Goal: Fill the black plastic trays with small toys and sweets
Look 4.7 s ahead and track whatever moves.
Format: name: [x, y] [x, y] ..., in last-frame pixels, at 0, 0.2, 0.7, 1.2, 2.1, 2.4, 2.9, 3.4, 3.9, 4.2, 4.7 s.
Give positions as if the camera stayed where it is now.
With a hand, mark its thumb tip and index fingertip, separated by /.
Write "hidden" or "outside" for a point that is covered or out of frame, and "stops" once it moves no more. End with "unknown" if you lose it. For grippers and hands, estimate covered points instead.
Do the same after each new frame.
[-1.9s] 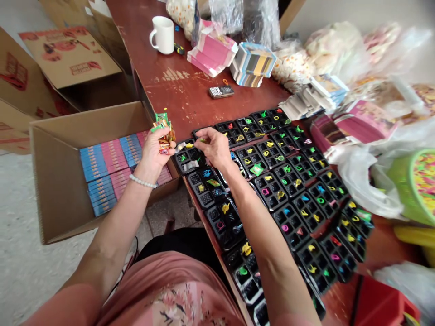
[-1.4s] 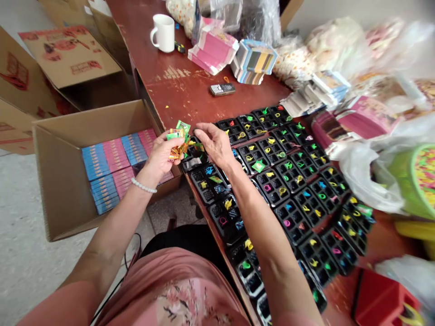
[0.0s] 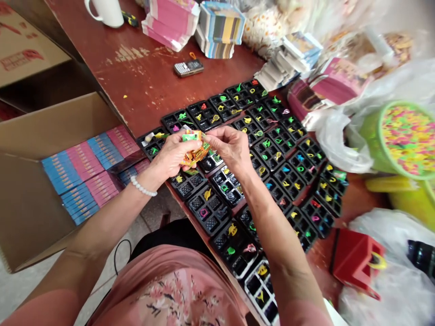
bunch of colourful sweet packets: [194, 149] [201, 147] [193, 140] [193, 129] [200, 124] [195, 124] [192, 129] [202, 135] [218, 140] [235, 135] [230, 127]
orange sweet packet: hidden hidden hidden [202, 118] [235, 97] [230, 102] stops
left hand: [207, 143]/[201, 138] [215, 141]/[206, 138] [206, 133]/[198, 130] [206, 122]/[197, 120] [215, 117]/[206, 115] [209, 116]/[201, 115] [205, 123]/[200, 122] [216, 131]/[210, 129] [234, 134]/[224, 133] [255, 128]/[237, 127] [248, 119]/[234, 121]
right hand: [202, 133]/[205, 138] [208, 140]/[212, 141] [226, 109]/[222, 108] [205, 117]/[203, 121] [243, 100]/[234, 98] [233, 127]/[226, 125] [249, 124]/[242, 128] [242, 151]/[233, 153] [264, 126]/[256, 126] [252, 123]/[242, 124] [261, 109]/[255, 110]

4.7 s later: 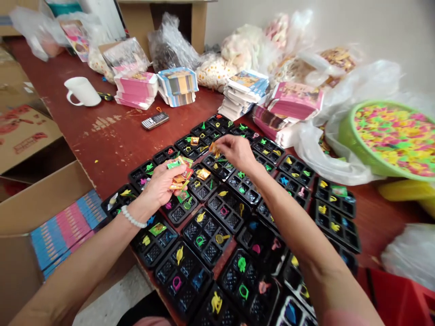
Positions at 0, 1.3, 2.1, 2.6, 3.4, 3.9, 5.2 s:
bunch of colourful sweet packets: [180, 175] [191, 167] [193, 157] [193, 155] [194, 156] [197, 167] outside
left hand: [193, 166]/[187, 167] [202, 159]/[195, 157] [204, 149]/[199, 148] [200, 146]/[196, 148] [200, 148]/[197, 149] [208, 158]/[204, 157] outside
right hand: [216, 146]/[212, 148] [198, 154]/[200, 155] [205, 141]/[208, 143] [210, 135]/[215, 141] [206, 143]/[210, 148] [219, 155]/[218, 159] unknown

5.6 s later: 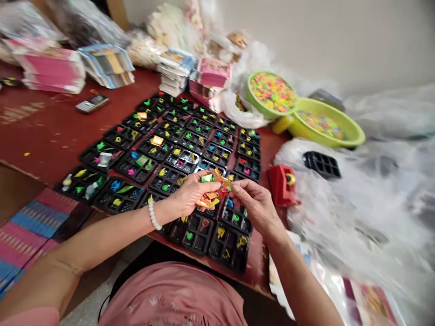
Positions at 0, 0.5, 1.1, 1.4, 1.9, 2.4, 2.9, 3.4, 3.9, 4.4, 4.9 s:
bunch of colourful sweet packets: [213, 189] [164, 141] [155, 126] [164, 128] [165, 139] [159, 135] [168, 141] [170, 138] [175, 145] [171, 146] [156, 146]
green sweet packet: [229, 185] [179, 135] hidden hidden hidden [190, 102] stops
orange sweet packet: hidden hidden hidden hidden [176, 121] [180, 111] stops
orange sweet packet: hidden hidden hidden hidden hidden hidden [175, 131] [211, 108] [207, 110] stops
red sweet packet: hidden hidden hidden hidden hidden hidden hidden hidden [182, 138] [205, 120] [203, 122]
left hand: [227, 182]/[221, 178] [174, 130]/[169, 131] [164, 117]/[163, 121] [171, 120]/[170, 123] [174, 128]/[173, 136] [168, 126]/[166, 132] [178, 131]/[173, 135] [179, 129]/[175, 132] [187, 136]/[181, 139] [180, 139]/[179, 137] [165, 137]/[162, 137]
right hand: [229, 182]/[227, 187] [175, 133]/[182, 141] [197, 96]/[192, 97] [177, 98]/[176, 100] [172, 112]/[173, 116] [184, 110]/[176, 111] [171, 128]/[173, 130] [212, 107]/[212, 104] [179, 136]/[179, 138] [207, 118]/[204, 119] [183, 165]/[179, 161]

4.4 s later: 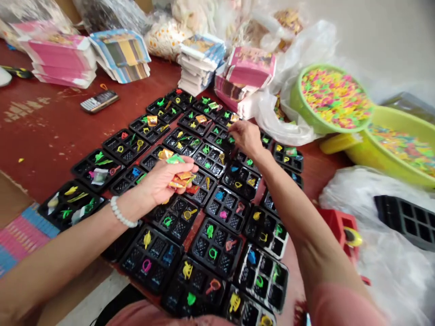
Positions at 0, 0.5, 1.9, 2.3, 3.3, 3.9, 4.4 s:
bunch of colourful sweet packets: [180, 174] [160, 173] [171, 201] [168, 197] [128, 207] [153, 212] [92, 218]
red sweet packet: [192, 189] [189, 188] [199, 179] stops
green sweet packet: hidden hidden [217, 145] [221, 155] hidden hidden hidden
orange sweet packet: hidden hidden hidden hidden hidden [165, 214] [153, 248]
left hand: [194, 165]/[192, 161] [174, 161]/[170, 160] [183, 191]/[186, 179] [181, 188]/[182, 180] [135, 197]/[142, 180] [155, 211]/[159, 188] [100, 209]/[103, 196]
right hand: [234, 131]/[229, 130] [194, 196]/[189, 190] [222, 146]/[218, 146] [224, 150]/[215, 149] [177, 202]/[180, 204] [162, 218]/[168, 197] [161, 245]/[150, 253]

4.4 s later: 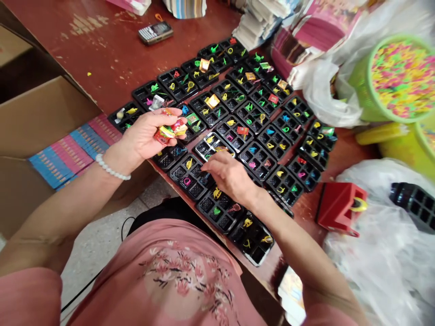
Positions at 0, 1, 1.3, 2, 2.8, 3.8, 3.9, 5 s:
bunch of colourful sweet packets: [171, 129] [202, 164] [216, 173] [221, 173] [236, 187] [248, 174] [249, 173] [259, 156]
red sweet packet: hidden [231, 196] [224, 201] stops
left hand: [180, 121]/[181, 113] [213, 161]/[212, 153] [228, 174]/[223, 165] [227, 173]/[235, 160] [257, 182]/[262, 179] [268, 178]/[259, 172] [270, 173]/[260, 168] [282, 163]/[264, 160]
right hand: [212, 168]/[201, 173] [238, 195]/[232, 197] [237, 200]/[225, 199] [252, 182]/[243, 180] [256, 183]/[250, 181] [275, 165]/[269, 163] [275, 167]/[270, 160] [275, 155]/[268, 159]

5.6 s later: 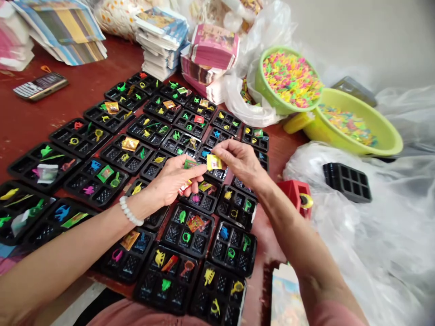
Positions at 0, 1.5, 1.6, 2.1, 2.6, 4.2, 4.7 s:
bunch of colourful sweet packets: [188, 175] [190, 162] [191, 164] [200, 172] [195, 176] hidden hidden
red sweet packet: hidden hidden hidden [243, 140] [263, 147] [261, 152] hidden
left hand: [210, 167]/[199, 167] [195, 152]/[197, 144] [194, 159]/[198, 144] [204, 176]/[210, 150] [203, 172]/[208, 153] [121, 200]/[119, 178] unknown
right hand: [215, 145]/[215, 152] [234, 123]/[223, 118] [217, 132]/[209, 131] [245, 137]/[243, 136] [266, 146]/[263, 144] [265, 129]/[255, 127] unknown

